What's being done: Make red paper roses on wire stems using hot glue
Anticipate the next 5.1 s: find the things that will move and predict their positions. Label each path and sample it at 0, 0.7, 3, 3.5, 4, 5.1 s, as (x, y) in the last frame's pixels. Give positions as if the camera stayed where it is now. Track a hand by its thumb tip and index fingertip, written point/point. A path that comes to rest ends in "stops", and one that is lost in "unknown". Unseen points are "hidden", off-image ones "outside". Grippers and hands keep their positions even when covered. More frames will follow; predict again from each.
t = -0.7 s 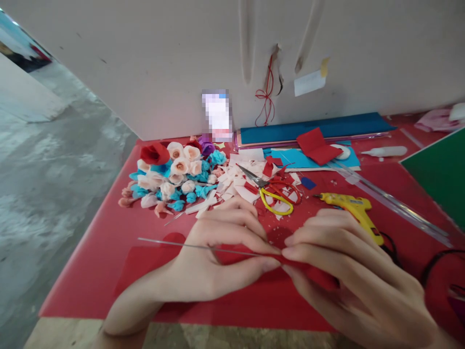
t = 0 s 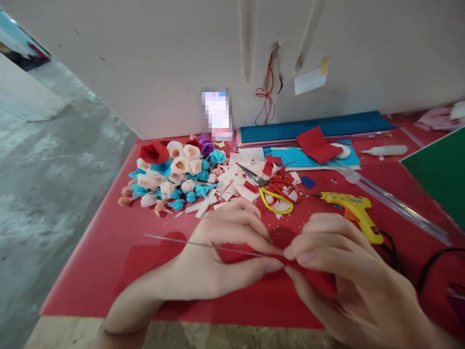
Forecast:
rolled red paper petal: (309, 273) (306, 273) (300, 264) (284, 265) (282, 259) (285, 252)
left hand: (285, 266)/(282, 268) (288, 267)/(286, 265) (281, 266)/(282, 263) (286, 267)/(282, 269) (281, 263)/(283, 264) (278, 256)/(285, 255)
right hand: (303, 255)/(299, 264) (304, 261)/(303, 265) (300, 259)/(304, 250) unknown

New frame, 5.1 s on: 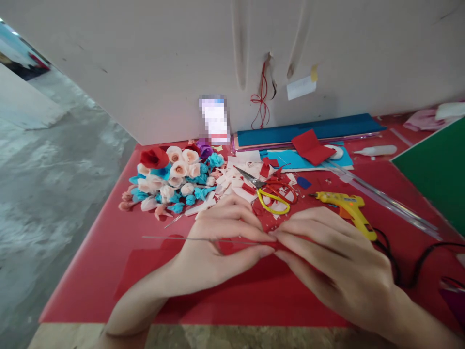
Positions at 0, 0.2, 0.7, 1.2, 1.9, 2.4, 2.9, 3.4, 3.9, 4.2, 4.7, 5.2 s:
thin wire stem: (222, 240) (222, 235) (223, 227) (228, 223) (267, 177) (286, 166) (300, 160) (298, 159) (296, 161) (290, 165) (302, 160) (281, 173)
rolled red paper petal: (277, 245) (277, 244) (275, 237) (280, 233) (288, 228) (302, 211) (301, 217) (300, 213) (299, 215) (296, 215) (304, 209) (294, 210)
left hand: (271, 250)/(277, 248) (271, 248)/(277, 247) (270, 241)/(271, 241) (272, 237)/(270, 237) (269, 229)/(268, 219) (258, 212)/(265, 209) (271, 227)/(268, 229) (250, 207)/(252, 216) (261, 221)/(252, 239) (256, 230)/(248, 242) (268, 221)/(252, 240) (258, 213)/(266, 218)
right hand: (285, 241)/(278, 247) (286, 242)/(282, 249) (286, 242)/(279, 233) (272, 237)/(268, 234) (280, 214)/(267, 236) (295, 199)/(277, 215) (299, 210)/(286, 236) (298, 205)/(286, 232) (296, 207)/(284, 233) (294, 206)/(283, 234) (302, 199)/(291, 223) (291, 200)/(282, 221)

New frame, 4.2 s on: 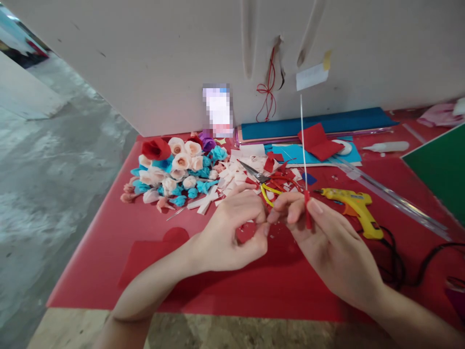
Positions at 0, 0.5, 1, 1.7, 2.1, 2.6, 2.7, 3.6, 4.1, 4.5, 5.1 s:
thin wire stem: (304, 157) (318, 151) (292, 166) (282, 198) hidden hidden hidden hidden hidden hidden hidden
rolled red paper petal: (308, 211) (318, 204) (305, 206) (282, 186) (292, 202) (280, 220) (281, 224) (284, 230) hidden hidden hidden
left hand: (263, 225)/(255, 237) (276, 217)/(258, 235) (266, 208)/(275, 214) (277, 215)/(283, 215) (286, 236)/(288, 231) (279, 222)/(285, 215) (278, 220)/(285, 216) (281, 233)/(282, 224) (220, 226)/(229, 221) (224, 240)/(230, 235) (221, 241)/(227, 238)
right hand: (306, 201)/(294, 230) (315, 194)/(303, 219) (301, 195)/(292, 216) (287, 207)/(283, 206) (285, 212)/(289, 221) (282, 217)/(270, 225) (282, 217)/(270, 227) (278, 225)/(272, 233) (273, 271)/(276, 282) (271, 273)/(272, 282) (269, 272)/(270, 279)

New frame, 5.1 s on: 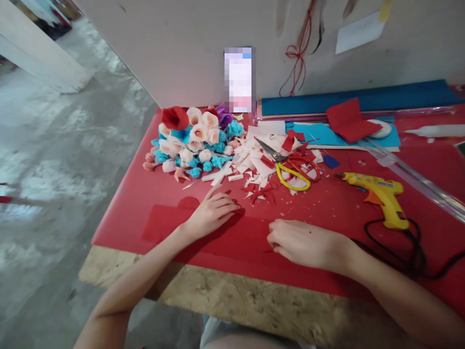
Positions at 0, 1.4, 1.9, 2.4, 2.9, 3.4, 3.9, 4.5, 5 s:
rolled red paper petal: hidden hidden (261, 225) (300, 192) (321, 185) (305, 191) (294, 190) (295, 186) (300, 180)
red paper petal: (238, 209) (233, 213) (238, 221) (274, 190) hidden (289, 162) (281, 160) (282, 164) (293, 161)
left hand: (233, 211)/(239, 209) (232, 211)/(235, 212) (254, 224)/(258, 217) (277, 209)/(290, 202) (289, 178)/(311, 180) (292, 196)/(297, 181) (290, 189)/(291, 177) (294, 194)/(295, 183) (284, 188)/(302, 173)
right hand: (277, 243)/(277, 250) (271, 238)/(270, 245) (265, 230)/(262, 237) (299, 202)/(294, 205) (314, 195)/(309, 197) (304, 197)/(298, 209) (295, 201)/(294, 215) (290, 202)/(292, 211) (294, 196)/(295, 207)

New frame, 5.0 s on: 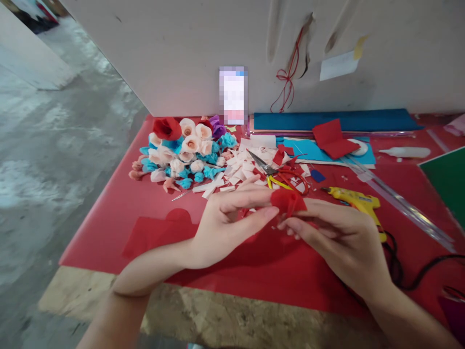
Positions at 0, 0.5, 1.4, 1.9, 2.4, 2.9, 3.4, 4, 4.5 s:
rolled red paper petal: (291, 205) (285, 208) (290, 209) (290, 210) (289, 219) (292, 220) hidden hidden hidden
red paper petal: (287, 202) (292, 204) (297, 206) (299, 207) (297, 217) (299, 218) (297, 216) (285, 221) (290, 236)
left hand: (276, 212)/(293, 199) (282, 219)/(298, 209) (277, 216)/(298, 206) (276, 217)/(295, 202) (288, 232)/(296, 227) (288, 232)/(304, 229) (287, 227)/(292, 223) (280, 229)/(293, 216) (284, 244)/(288, 247)
right hand: (285, 219)/(286, 231) (283, 219)/(287, 234) (283, 218)/(285, 218) (283, 223)/(286, 230) (282, 232)/(292, 247) (282, 235)/(283, 240) (283, 229)/(284, 237) (292, 232)/(301, 243) (299, 248)/(303, 259)

